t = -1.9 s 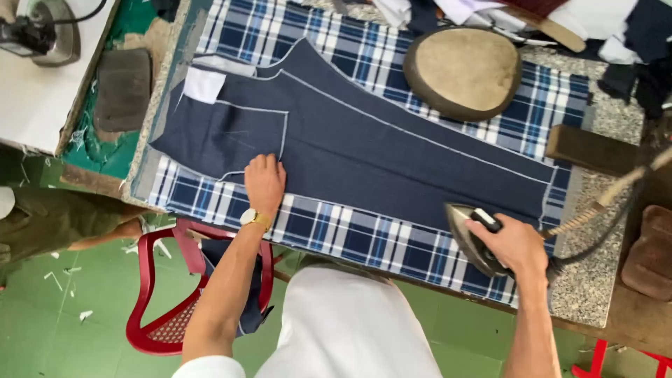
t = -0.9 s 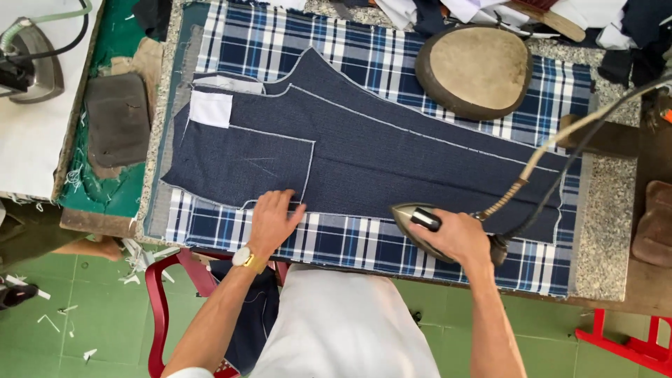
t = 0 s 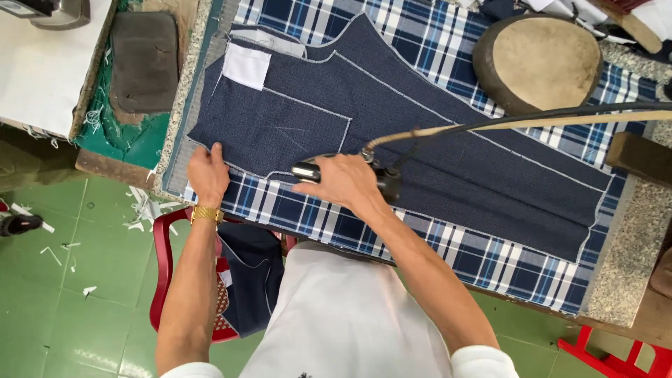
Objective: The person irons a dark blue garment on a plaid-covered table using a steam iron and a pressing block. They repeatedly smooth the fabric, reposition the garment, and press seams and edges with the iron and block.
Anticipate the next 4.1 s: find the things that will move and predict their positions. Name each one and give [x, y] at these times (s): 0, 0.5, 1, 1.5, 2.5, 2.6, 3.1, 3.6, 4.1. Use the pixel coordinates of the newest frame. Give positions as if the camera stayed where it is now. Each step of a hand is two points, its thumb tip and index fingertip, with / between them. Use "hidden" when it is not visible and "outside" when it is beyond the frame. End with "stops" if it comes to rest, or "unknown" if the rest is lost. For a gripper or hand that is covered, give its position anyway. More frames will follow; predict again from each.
steam iron with black handle: [341, 178] [349, 181] [398, 200] [447, 222] [580, 252] [597, 258] [617, 272] [608, 270] [628, 269]
dark rectangular pressing block: [640, 158] [640, 158] [640, 158] [640, 158] [640, 158] [640, 158] [640, 158] [647, 160] [535, 163]
left hand: [218, 145]/[217, 160] [210, 143]/[212, 162] [424, 277]/[416, 281] [559, 269]/[559, 230] [543, 343]/[541, 337] [550, 341]/[553, 332] [542, 237]/[540, 234] [611, 176]/[652, 142] [513, 188]/[532, 150]
right hand: [294, 188]/[317, 179] [306, 191]/[327, 190] [357, 213]/[381, 213] [418, 237]/[429, 234] [543, 244]/[552, 253] [562, 244]/[571, 254] [591, 249]/[590, 259] [587, 245]/[588, 257] [598, 247]/[599, 259]

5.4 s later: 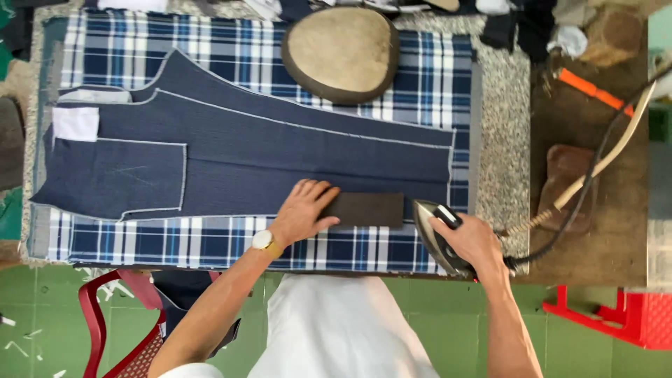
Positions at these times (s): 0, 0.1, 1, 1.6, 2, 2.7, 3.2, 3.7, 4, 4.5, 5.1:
steam iron with black handle: [452, 239] [457, 239] [230, 118] [237, 130] [360, 133] [367, 134] [220, 105] [239, 129] [320, 144] [463, 147] [550, 198]
dark rectangular pressing block: [362, 209] [344, 213] stops
left hand: [338, 219]/[337, 190] [278, 201]/[270, 188] [223, 218]/[216, 199] [228, 218]/[219, 198] [233, 220]/[223, 201] [232, 222]/[221, 202] [230, 222]/[218, 200] stops
right hand: [426, 219]/[455, 244] [428, 216]/[458, 240] [156, 114]/[200, 111] [169, 124]/[208, 122] [312, 124]/[346, 125] [320, 136]/[351, 135] [155, 94]/[189, 97] [168, 121]/[209, 121] [267, 136]/[295, 128] [444, 123]/[463, 130] [546, 163]/[568, 190]

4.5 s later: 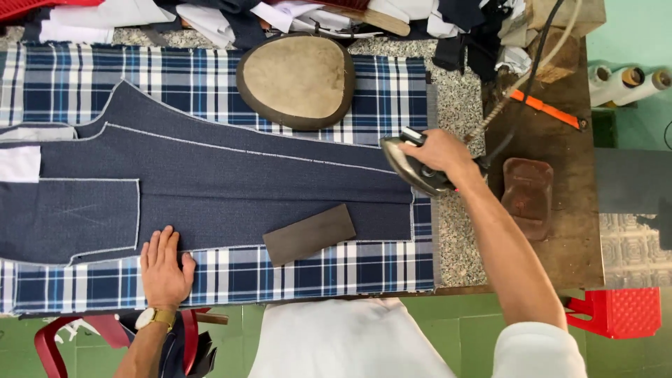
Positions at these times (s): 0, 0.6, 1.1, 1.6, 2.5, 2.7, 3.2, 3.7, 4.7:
steam iron with black handle: [423, 165] [510, 210] [528, 202] stops
dark rectangular pressing block: [309, 234] [309, 234] [312, 234] [319, 183] [301, 82] stops
dark blue trouser leg: [194, 184] [194, 184] [194, 184] [194, 184] [194, 184] [194, 184] [194, 184] [194, 184] [224, 200]
left hand: [186, 254]/[176, 233] [186, 256]/[176, 233] [283, 256]/[267, 229] [318, 207]/[322, 182] [250, 275]/[243, 266] [210, 303]/[201, 296] [132, 240]/[123, 230] [113, 147]/[99, 126] [72, 361]/[80, 347]
right hand: [400, 146]/[420, 151] [498, 180]/[521, 204] [533, 169]/[542, 197] [506, 223]/[507, 220] [401, 197]/[398, 194] [382, 182]/[382, 171] [378, 185]/[382, 169] [385, 186]/[389, 169] [386, 247]/[382, 234]

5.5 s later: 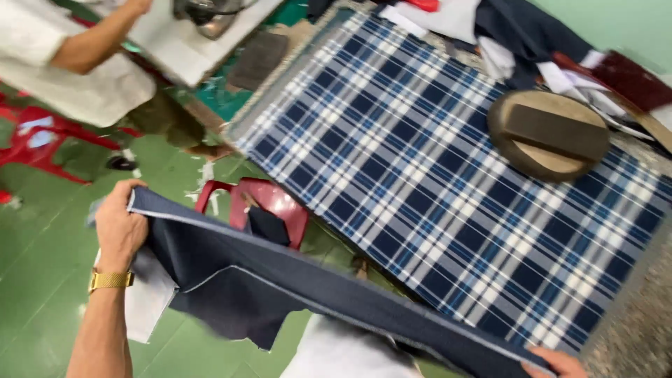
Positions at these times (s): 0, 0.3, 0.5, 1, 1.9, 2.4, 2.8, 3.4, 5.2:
dark blue trouser leg: [304, 283] [344, 236] [399, 190] [423, 180] [412, 198] [409, 194] [409, 204] [412, 202] [356, 193]
left hand: [137, 207]/[146, 187] [212, 113]/[217, 100] [288, 54]/[300, 39] [376, 115]/[381, 95] [276, 193]/[264, 189] [276, 199]/[279, 214] [262, 192]/[262, 196] [322, 109]/[322, 112] [297, 78]/[280, 89]
right hand: [528, 362]/[526, 352] outside [622, 296]/[622, 318] [580, 311]/[601, 316] [548, 337]/[567, 341] [553, 363]/[557, 357] outside [529, 344]/[568, 354] [412, 237]/[431, 226]

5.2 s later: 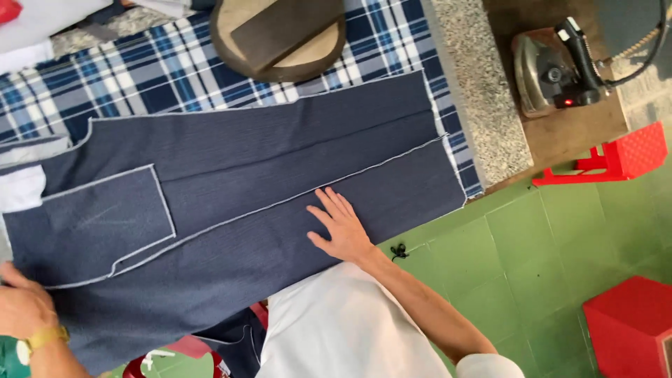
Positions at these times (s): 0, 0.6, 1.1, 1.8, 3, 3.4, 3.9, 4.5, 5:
dark blue trouser leg: [231, 215] [264, 203] stops
left hand: [13, 253]/[17, 283] [318, 201]/[291, 189] [347, 198]/[318, 189] [378, 198]/[352, 191] [385, 174]/[358, 168] [407, 164]/[387, 155] [438, 156]/[429, 137] [459, 157]/[434, 132] [464, 156]/[436, 131]
right hand: [310, 232]/[309, 206] [432, 120]/[431, 101] [412, 94]/[402, 68] [431, 121]/[422, 95] [436, 159]/[416, 102] [439, 144]/[427, 106] [441, 159]/[421, 107] [561, 57]/[572, 21] [551, 46]/[557, 43]

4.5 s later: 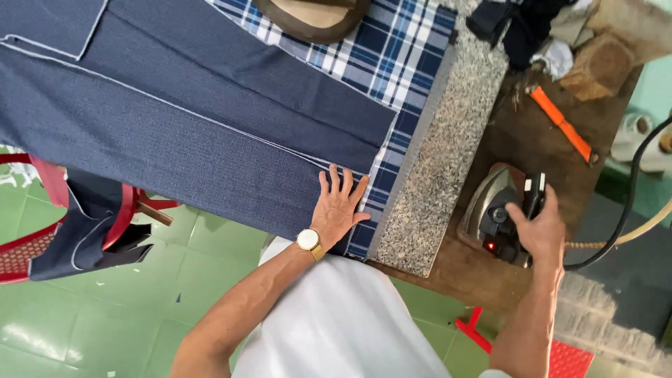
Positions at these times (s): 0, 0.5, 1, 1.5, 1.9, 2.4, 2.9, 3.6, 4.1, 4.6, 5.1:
steam iron with black handle: [506, 214] [505, 217] [449, 222] [404, 203] [366, 179] [360, 172] [389, 191] [283, 142] [240, 130] [326, 172] [353, 185]
left hand: [371, 216]/[365, 176] [373, 218]/[368, 177] [371, 221]/[360, 179] [367, 217]/[353, 178] [293, 181]/[281, 152] [267, 164]/[253, 125] [268, 165]/[255, 125] [201, 143]/[198, 82] [179, 133]/[190, 71] [181, 133]/[193, 72] [182, 134]/[195, 70]
right hand: [512, 205]/[544, 184] [515, 191]/[523, 194] [430, 213]/[442, 183] [369, 201]/[382, 179] [325, 182]/[331, 165] [318, 177]/[330, 174] [357, 188]/[369, 183] [229, 139]/[245, 136] [180, 119]/[200, 119] [286, 167]/[302, 166] [320, 178]/[336, 178]

